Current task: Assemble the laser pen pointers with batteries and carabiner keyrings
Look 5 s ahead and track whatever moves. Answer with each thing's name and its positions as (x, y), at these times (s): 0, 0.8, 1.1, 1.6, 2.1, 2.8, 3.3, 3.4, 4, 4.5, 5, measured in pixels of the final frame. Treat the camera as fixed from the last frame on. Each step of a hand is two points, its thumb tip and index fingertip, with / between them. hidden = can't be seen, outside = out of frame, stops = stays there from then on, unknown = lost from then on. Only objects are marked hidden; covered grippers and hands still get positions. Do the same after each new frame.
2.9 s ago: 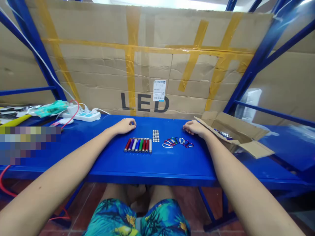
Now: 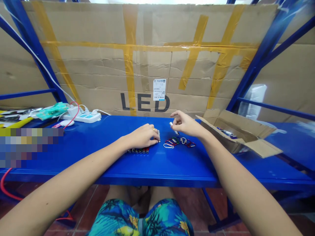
silver laser pen body: (174, 128) (172, 123) (170, 124) (162, 129) (163, 129) (165, 130) (164, 130) (164, 130) (165, 129) (164, 130) (166, 124)
silver button battery: (159, 142) (159, 142) (159, 142) (159, 142) (159, 142) (160, 143) hidden hidden hidden (161, 129) hidden
left hand: (158, 142)/(158, 143) (155, 143)/(153, 143) (153, 145)/(152, 144) (156, 125)/(157, 126) (158, 130)/(161, 130) (159, 142)/(159, 142) (156, 144)/(158, 145) (156, 144)/(158, 146) (156, 141)/(156, 141) (161, 129)/(162, 130) (159, 135)/(160, 136)
right hand: (172, 128)/(171, 118) (170, 120)/(169, 121) (168, 122)/(168, 122) (161, 128)/(161, 128) (160, 130)/(160, 130) (164, 130)/(161, 130) (163, 131)/(162, 131) (163, 131)/(162, 131) (164, 131)/(163, 130) (162, 133)/(161, 131) (165, 127)/(166, 125)

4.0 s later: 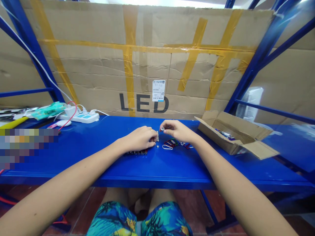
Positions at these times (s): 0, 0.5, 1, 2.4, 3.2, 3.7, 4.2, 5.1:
silver button battery: (157, 146) (157, 146) (157, 146) (156, 127) hidden hidden hidden hidden
left hand: (155, 142)/(155, 142) (160, 130)/(161, 131) (158, 136)/(159, 137) (156, 128)/(158, 129) (150, 129)/(151, 130) (157, 130)/(158, 129) (157, 128)/(158, 128) (158, 130)/(157, 131)

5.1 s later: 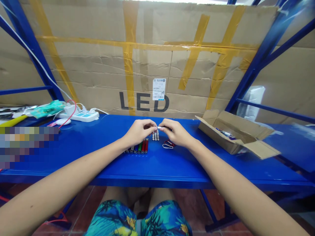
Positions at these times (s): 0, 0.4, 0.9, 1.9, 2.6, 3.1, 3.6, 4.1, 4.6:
silver laser pen body: (161, 128) (161, 129) (161, 129) (160, 129) (139, 117) (142, 121) (153, 130) stops
silver carabiner keyring: (168, 146) (168, 146) (168, 146) (168, 146) (168, 147) (166, 150) (164, 135) (162, 131) (162, 129)
small silver pen end cap: (157, 128) (157, 129) (157, 128) (158, 129) (139, 109) (148, 118) (158, 129) stops
left hand: (158, 129)/(158, 130) (158, 129)/(157, 130) (158, 129)/(157, 130) (158, 130)/(157, 130) (139, 108)/(139, 108) (148, 112)/(148, 113) (161, 132)/(162, 130) (157, 129)/(159, 130) (158, 130)/(159, 130)
right hand: (160, 128)/(160, 132) (160, 129)/(161, 131) (161, 130)/(162, 130) (159, 129)/(158, 133) (164, 148)/(169, 148) (166, 147)/(167, 149) (160, 131)/(163, 132) (162, 131)/(159, 131) (162, 128)/(156, 131)

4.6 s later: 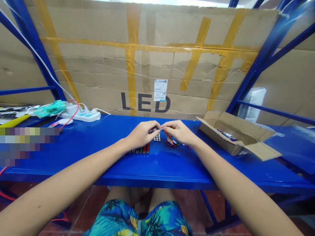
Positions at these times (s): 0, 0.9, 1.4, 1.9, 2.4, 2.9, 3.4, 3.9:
silver laser pen body: (153, 130) (153, 125) (154, 125) (158, 131) (166, 124) stops
silver carabiner keyring: (163, 129) (165, 125) (167, 123) hidden hidden hidden hidden hidden
left hand: (159, 131)/(160, 131) (157, 127)/(156, 127) (156, 126)/(156, 125) (164, 130)/(159, 124) (142, 106)/(156, 115) (142, 107)/(156, 116) stops
right hand: (163, 129)/(157, 131) (166, 124)/(163, 128) (167, 123)/(167, 124) (161, 132)/(163, 136) (169, 123)/(169, 128) stops

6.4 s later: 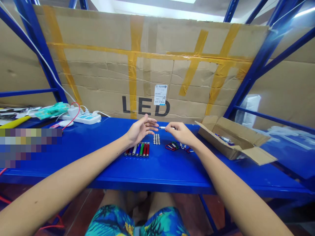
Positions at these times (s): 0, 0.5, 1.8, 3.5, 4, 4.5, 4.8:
silver laser pen body: (164, 128) (158, 126) (158, 132) stops
left hand: (151, 115)/(157, 123) (153, 127)/(154, 126) (151, 133)/(161, 137) (146, 136)/(147, 137) (146, 136)/(148, 137) (150, 133)/(151, 133) (152, 129)/(154, 131)
right hand: (166, 128)/(167, 133) (164, 128)/(161, 127) (165, 129)/(160, 131) unknown

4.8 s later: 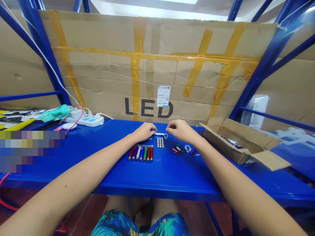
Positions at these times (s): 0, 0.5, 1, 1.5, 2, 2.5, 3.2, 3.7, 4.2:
left hand: (155, 132)/(158, 133) (155, 133)/(157, 134) (155, 135)/(157, 136) (155, 135)/(157, 136) (155, 135)/(157, 135) (149, 137)/(150, 137) stops

